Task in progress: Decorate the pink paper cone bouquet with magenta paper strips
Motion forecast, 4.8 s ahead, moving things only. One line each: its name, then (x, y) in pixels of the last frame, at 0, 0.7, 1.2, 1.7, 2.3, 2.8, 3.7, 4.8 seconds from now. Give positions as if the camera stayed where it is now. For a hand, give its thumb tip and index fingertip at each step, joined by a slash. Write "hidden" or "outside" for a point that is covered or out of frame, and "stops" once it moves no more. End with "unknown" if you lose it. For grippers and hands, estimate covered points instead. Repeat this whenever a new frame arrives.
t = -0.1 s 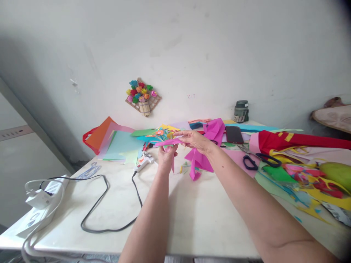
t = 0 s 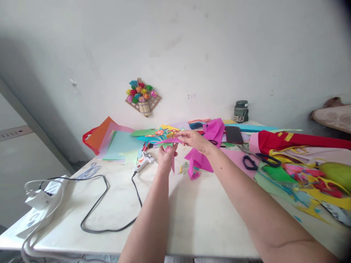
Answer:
pink paper cone bouquet: (170, 145) (171, 145) (170, 146) (173, 147) (172, 149) (173, 149) stops
magenta paper strip: (171, 141) (172, 140) (171, 142) (175, 142) (182, 144) (182, 144) (178, 145) (174, 146)
left hand: (177, 144)/(171, 143) (178, 145)/(174, 145) (178, 145)/(174, 145) (175, 145)/(178, 145) (166, 140)/(174, 143) (164, 139)/(175, 145) (167, 140)/(175, 144) (164, 144)/(167, 143)
right hand: (178, 139)/(173, 137) (175, 136)/(180, 141) (173, 139)/(177, 140) (174, 140)/(176, 139) (175, 141)/(178, 143) (175, 141)/(178, 144) (176, 145)/(180, 146) (175, 143)/(183, 146)

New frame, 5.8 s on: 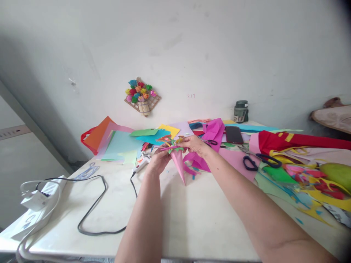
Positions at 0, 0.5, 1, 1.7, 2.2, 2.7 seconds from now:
left hand: (170, 149)/(168, 146) (171, 149)/(167, 149) (167, 150)/(167, 147) (167, 150)/(167, 147) (166, 147)/(167, 146) (162, 143)/(168, 144)

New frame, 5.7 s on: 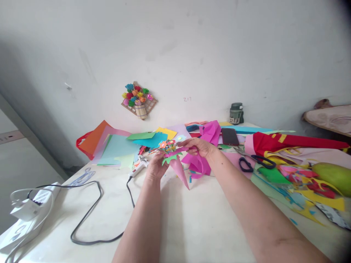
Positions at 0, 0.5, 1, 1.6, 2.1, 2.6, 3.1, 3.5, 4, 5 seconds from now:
pink paper cone bouquet: (174, 159) (175, 159) (175, 159) (176, 161) (176, 161) (175, 161) (170, 163) (164, 152) (164, 148) (168, 145)
magenta paper strip: (178, 150) (177, 152) (176, 152) (176, 154) (176, 154) (175, 155) (172, 156) (159, 150) hidden hidden
right hand: (186, 148)/(179, 146) (179, 149)/(178, 147) (178, 148)/(177, 145) (178, 149)/(177, 144) (175, 150)/(174, 147) unknown

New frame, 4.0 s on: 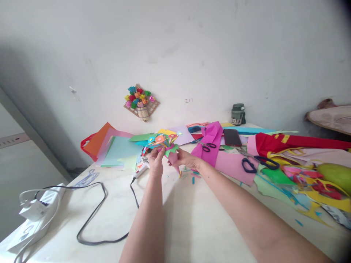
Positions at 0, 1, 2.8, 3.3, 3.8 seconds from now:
pink paper cone bouquet: (167, 149) (171, 146) (178, 147) stops
magenta paper strip: hidden hidden (174, 167) (165, 173) (161, 173)
left hand: (163, 149)/(164, 150) (173, 151)/(174, 150) (174, 152)/(172, 144) (169, 149)/(169, 152) (164, 145)/(160, 150)
right hand: (172, 166)/(168, 151) (173, 155)/(176, 148) (176, 154)/(178, 151) stops

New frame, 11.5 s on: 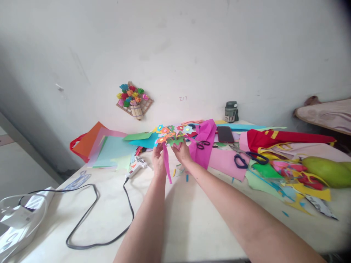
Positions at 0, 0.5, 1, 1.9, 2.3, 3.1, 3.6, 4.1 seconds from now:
pink paper cone bouquet: (175, 141) (174, 142) (175, 141) (164, 145) (157, 146) (158, 148) stops
magenta paper strip: (167, 161) (166, 165) (171, 160) (176, 154) (168, 151) (167, 142) (169, 138) (172, 139)
left hand: (166, 148)/(162, 142) (148, 145)/(159, 139) (147, 152)/(158, 151) (171, 150)/(170, 148) (164, 148)/(161, 146) stops
right hand: (172, 147)/(176, 139) (171, 148)/(174, 139) (171, 146)/(175, 143) (164, 150)/(164, 144) (165, 164)/(171, 162) (159, 146)/(165, 161) (162, 140)/(167, 154) (170, 138)/(172, 144)

